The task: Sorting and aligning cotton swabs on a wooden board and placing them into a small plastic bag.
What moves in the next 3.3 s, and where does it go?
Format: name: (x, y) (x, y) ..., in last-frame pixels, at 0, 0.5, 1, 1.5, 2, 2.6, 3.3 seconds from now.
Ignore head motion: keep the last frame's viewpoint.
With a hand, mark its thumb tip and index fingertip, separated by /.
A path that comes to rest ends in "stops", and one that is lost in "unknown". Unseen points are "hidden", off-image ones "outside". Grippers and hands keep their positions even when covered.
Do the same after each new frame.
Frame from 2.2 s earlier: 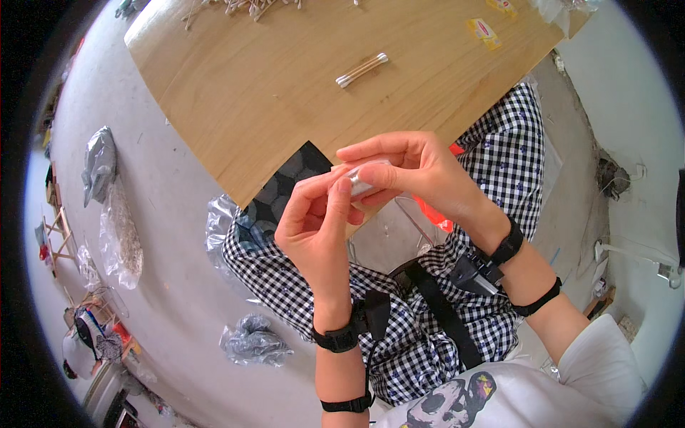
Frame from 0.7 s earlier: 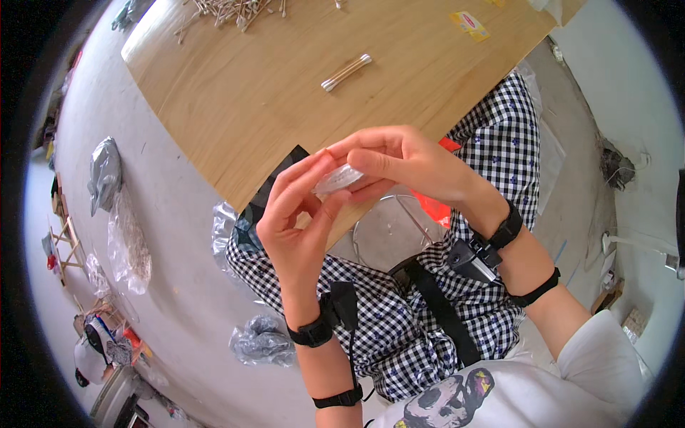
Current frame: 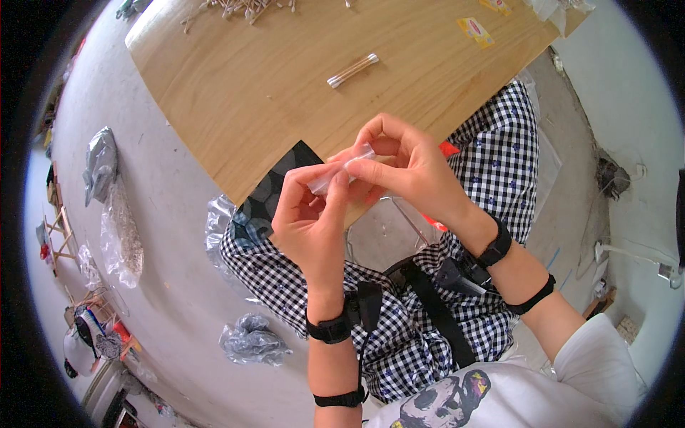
small plastic bag filled with cotton swabs: (341, 171) (339, 161) (347, 186) (342, 188) (364, 291) (383, 287) (427, 251)
left hand: (338, 173)/(333, 164) (319, 170)/(312, 148) (337, 187)/(334, 174) (336, 198)/(330, 188) (364, 279)/(353, 279) (371, 287)/(364, 290) (408, 251)/(411, 246)
right hand: (353, 163)/(353, 152) (352, 147)/(344, 142) (362, 176)/(357, 170) (359, 181)/(352, 172) (379, 282)/(381, 279) (400, 280)/(402, 282) (444, 255)/(436, 249)

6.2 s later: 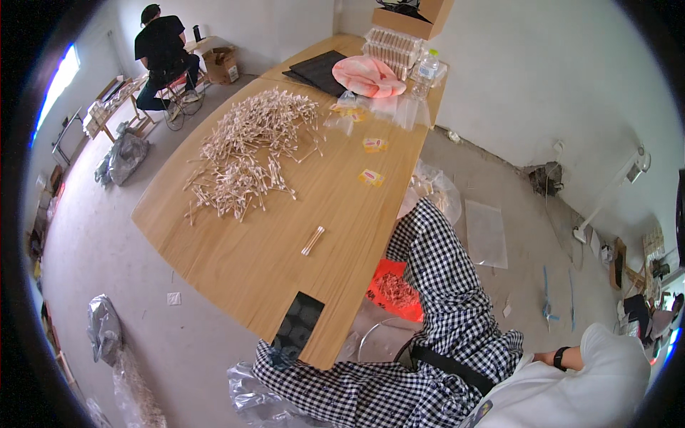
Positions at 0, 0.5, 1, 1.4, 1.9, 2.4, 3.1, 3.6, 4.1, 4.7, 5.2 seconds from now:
empty clear zip bag: (339, 123) (339, 123) (315, 145) (367, 386) (364, 392) (378, 376) (388, 377) (386, 380) (386, 375) (381, 378) (379, 374)
right hand: (570, 345)/(569, 344) (373, 169)/(368, 156) (333, 152)/(332, 145) (406, 378)/(382, 372) (391, 387)/(374, 378) (387, 364)/(388, 363) (384, 368)/(381, 367) (386, 362)/(387, 364) stops

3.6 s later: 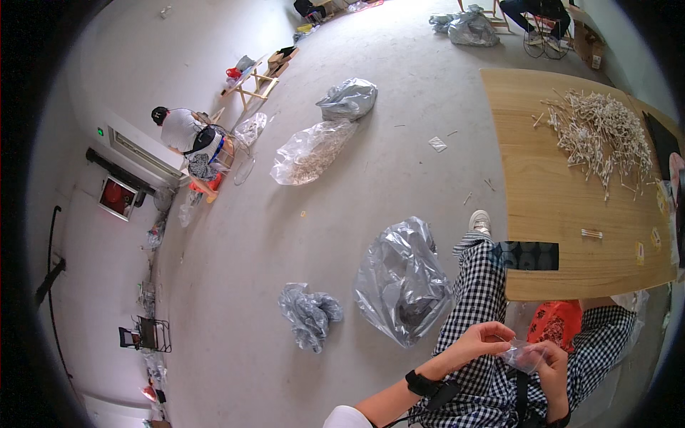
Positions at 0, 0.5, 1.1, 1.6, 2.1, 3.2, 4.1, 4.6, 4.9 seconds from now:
empty clear zip bag: (521, 356) (524, 355) (521, 352) (525, 349) (522, 347) (513, 346) (482, 254) (496, 255) (505, 258)
left hand: (506, 342)/(511, 334) (508, 347)/(514, 337) (508, 338)/(516, 326) (507, 329)/(511, 324) (513, 333)/(519, 332) (504, 366)/(523, 330) (483, 269)/(480, 239) (491, 266)/(499, 231) (501, 269)/(513, 233)
right hand: (531, 352)/(528, 353) (533, 351)/(530, 352) (533, 353)/(529, 353) (538, 350)/(533, 350) (534, 351)/(529, 347) (510, 346)/(510, 338) (595, 346)/(624, 341) stops

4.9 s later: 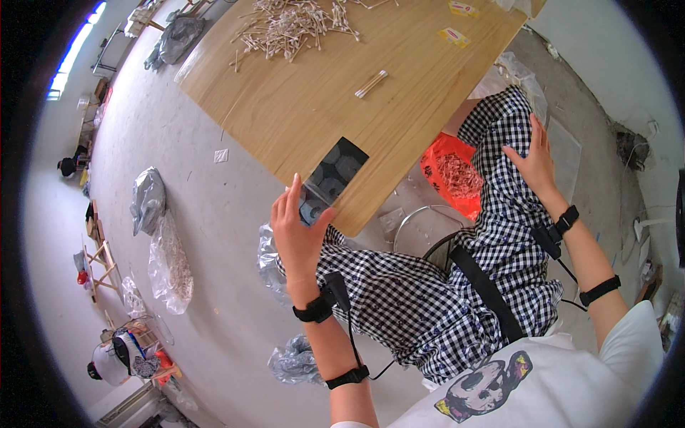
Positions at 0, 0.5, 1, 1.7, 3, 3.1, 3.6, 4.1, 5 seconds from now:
small bundle of a few cotton swabs: (370, 83) (370, 83) (370, 83) (376, 102) hidden hidden hidden hidden hidden
handful of loose cotton swabs: hidden hidden hidden (326, 28) (352, 84) (351, 83) (361, 92) (364, 103) (354, 123)
left hand: (328, 211)/(298, 178) (302, 235)/(268, 225) (400, 178)/(387, 138) (331, 43)/(318, 26) (350, 151)/(329, 126) (356, 150)/(338, 123) (373, 153)/(359, 132) (357, 143)/(353, 136) (353, 146)/(338, 128)
right hand: (506, 147)/(533, 115) (512, 151)/(538, 119) (474, 121)/(465, 80) (383, 118)/(376, 113) (372, 105)/(347, 85) (371, 104)/(344, 87) (376, 123)/(356, 115) (385, 110)/(352, 104) (370, 125)/(339, 113)

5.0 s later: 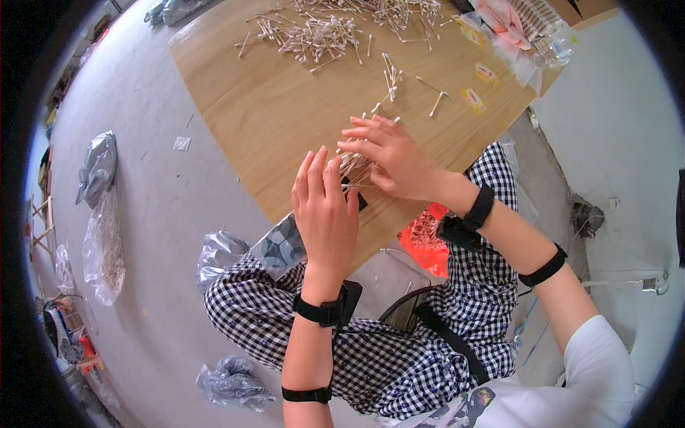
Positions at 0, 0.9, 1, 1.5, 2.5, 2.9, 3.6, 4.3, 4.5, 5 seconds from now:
handful of loose cotton swabs: (356, 163) (361, 153) (366, 153) (381, 165) hidden hidden hidden (367, 168) (352, 139) (360, 177)
left hand: (349, 187)/(342, 164) (342, 181)/(344, 167) (345, 181)/(347, 168) (372, 196)/(366, 156) unknown
right hand: (370, 168)/(343, 146) (394, 101)/(390, 99) (395, 96)/(390, 95) (407, 148)/(398, 140) (413, 142)/(404, 144) (413, 139)/(400, 125) (432, 122)/(423, 111) (405, 127)/(397, 112) (407, 124)/(401, 112) (395, 135)/(392, 127)

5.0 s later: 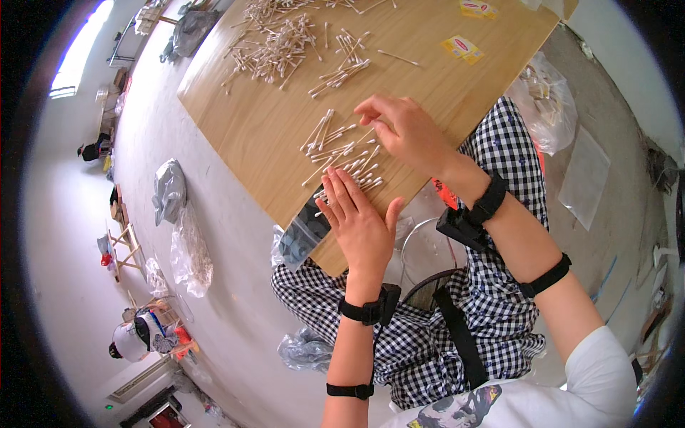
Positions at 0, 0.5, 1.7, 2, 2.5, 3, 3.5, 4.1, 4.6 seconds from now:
handful of loose cotton swabs: (349, 174) hidden (358, 178) (355, 173) (349, 166) (351, 164) (344, 166) (347, 162) (347, 160)
right hand: (370, 125)/(363, 117) (356, 132)/(348, 128) (373, 120)/(359, 116) (373, 122)/(359, 116) (368, 133)/(352, 126) (354, 209)/(332, 159) (352, 155)/(341, 120) (363, 183)/(365, 178) (369, 182)/(372, 179)

